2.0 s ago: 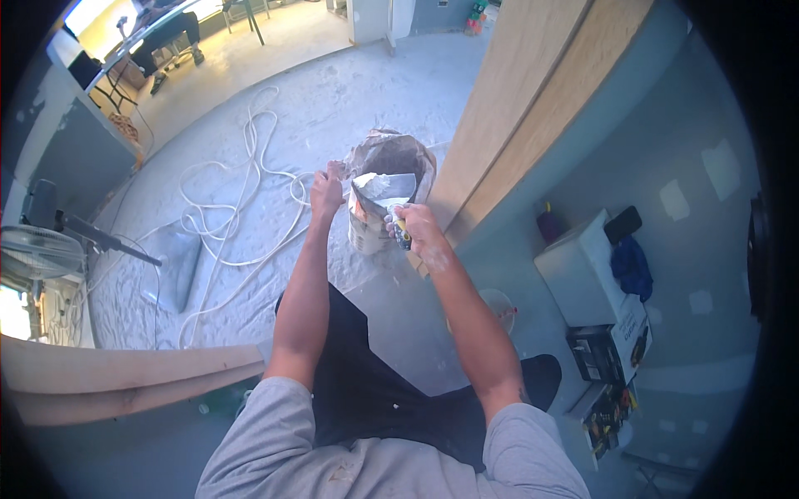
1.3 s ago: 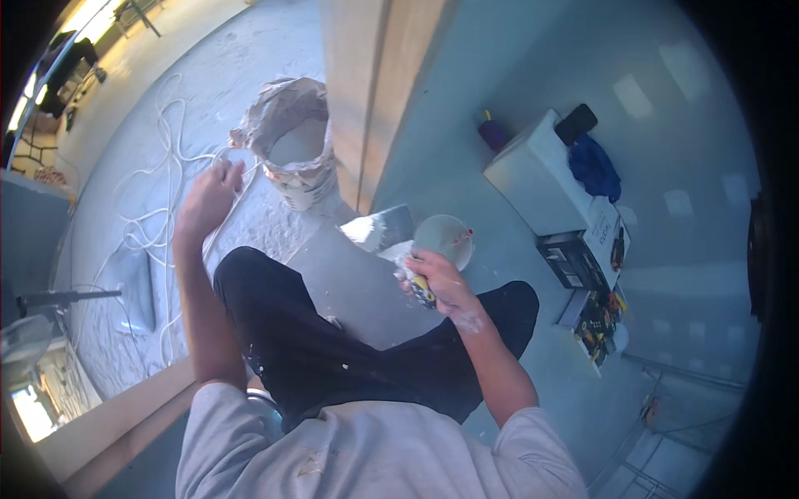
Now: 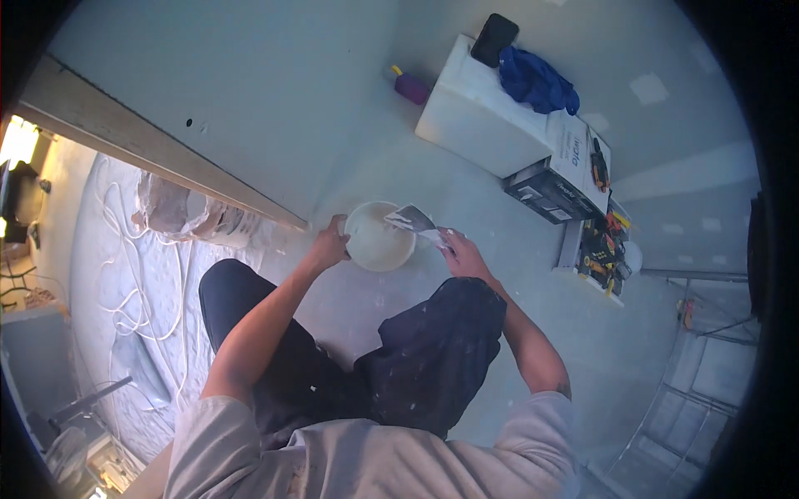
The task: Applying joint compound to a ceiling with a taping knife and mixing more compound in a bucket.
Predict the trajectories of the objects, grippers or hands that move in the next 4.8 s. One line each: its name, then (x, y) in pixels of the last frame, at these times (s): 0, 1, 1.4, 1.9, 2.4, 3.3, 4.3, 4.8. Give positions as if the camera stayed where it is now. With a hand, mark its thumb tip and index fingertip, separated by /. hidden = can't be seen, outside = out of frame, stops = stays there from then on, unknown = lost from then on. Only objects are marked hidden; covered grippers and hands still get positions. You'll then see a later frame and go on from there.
wide taping knife with yellow-black handle: (422, 227) (113, 416) stops
small white mixing bucket: (378, 236) (353, 239) (323, 244) (326, 247) (322, 247) (305, 250) (306, 258) (290, 264)
narrow mixing knife with red handle: (388, 210) (388, 210) (356, 211) (364, 217) (356, 216) (345, 215) (359, 221) (353, 226)
left hand: (345, 231)/(343, 212) (328, 233)/(329, 210) (303, 238)/(303, 215) (303, 237)/(306, 213) (302, 235)/(302, 210) (291, 244)/(289, 215) (292, 251)/(289, 220) (280, 255)/(277, 226)
right hand: (441, 242)/(438, 227) (423, 200)/(430, 190) (345, 229)/(344, 219) (332, 225)/(334, 212) (325, 220)/(328, 218) (318, 244)/(321, 240) (323, 254)/(325, 244) (312, 262)/(315, 252)

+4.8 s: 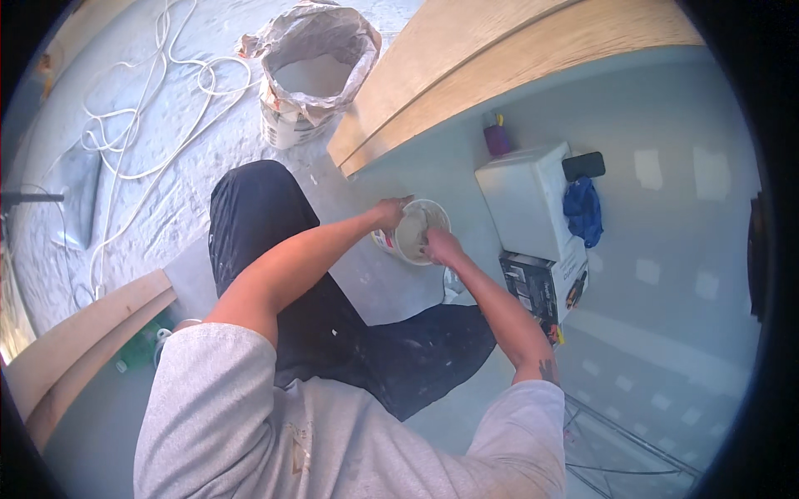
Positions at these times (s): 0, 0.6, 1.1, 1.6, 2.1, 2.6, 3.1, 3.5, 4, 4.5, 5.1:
small white mixing bucket: (417, 232) (395, 220) (407, 232) (418, 240) (402, 224) (423, 235) (401, 211) (407, 231) (420, 232) (409, 233) (421, 236)
narrow mixing knife with red handle: (426, 230) (407, 203) (418, 205) (421, 218) (412, 226) (433, 232) (404, 213) (423, 219) (444, 219) (423, 210) (430, 224)
left hand: (403, 217)/(414, 196) (372, 205)/(388, 181) (391, 219)/(406, 196) (409, 233)/(414, 203) (377, 214)/(376, 190) (402, 233)/(405, 200) (376, 225)/(387, 195) (395, 236)/(404, 198) (398, 233)/(400, 197) (396, 233)/(396, 203) (406, 236)/(413, 212)
right hand: (426, 241)/(431, 236) (409, 204)/(408, 195) (430, 215)/(428, 209) (427, 223)/(428, 213) (419, 226)/(425, 219) (432, 235)/(437, 227) (403, 224)/(407, 214) (429, 225)/(432, 220) (444, 231)/(444, 222) (421, 216)/(428, 211) (423, 237)/(429, 234)

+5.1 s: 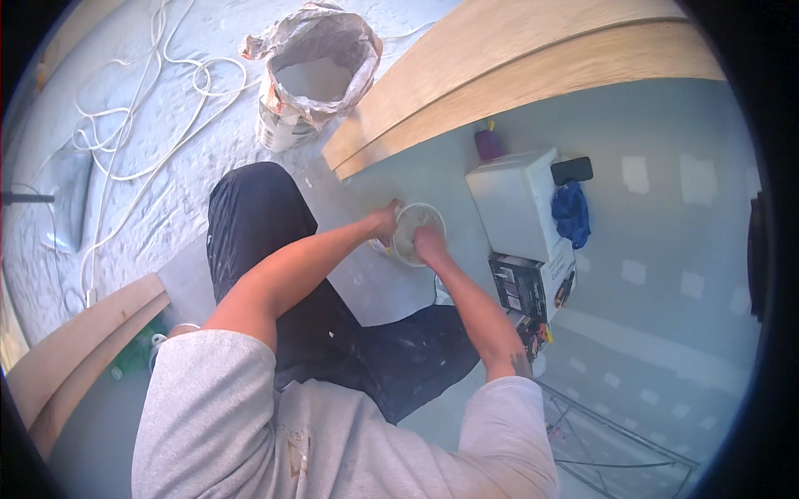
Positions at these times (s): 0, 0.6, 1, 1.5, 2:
narrow mixing knife with red handle: (423, 223) (409, 229) (410, 231) (437, 244) (418, 215)
left hand: (400, 235)/(405, 211) (384, 230)/(392, 200) (388, 229)/(392, 197) (407, 234)/(416, 211) (385, 233)/(395, 205)
right hand: (417, 236)/(422, 233) (414, 227)/(422, 228) (414, 230)/(419, 227) (445, 245)/(445, 237) (429, 223)/(425, 211)

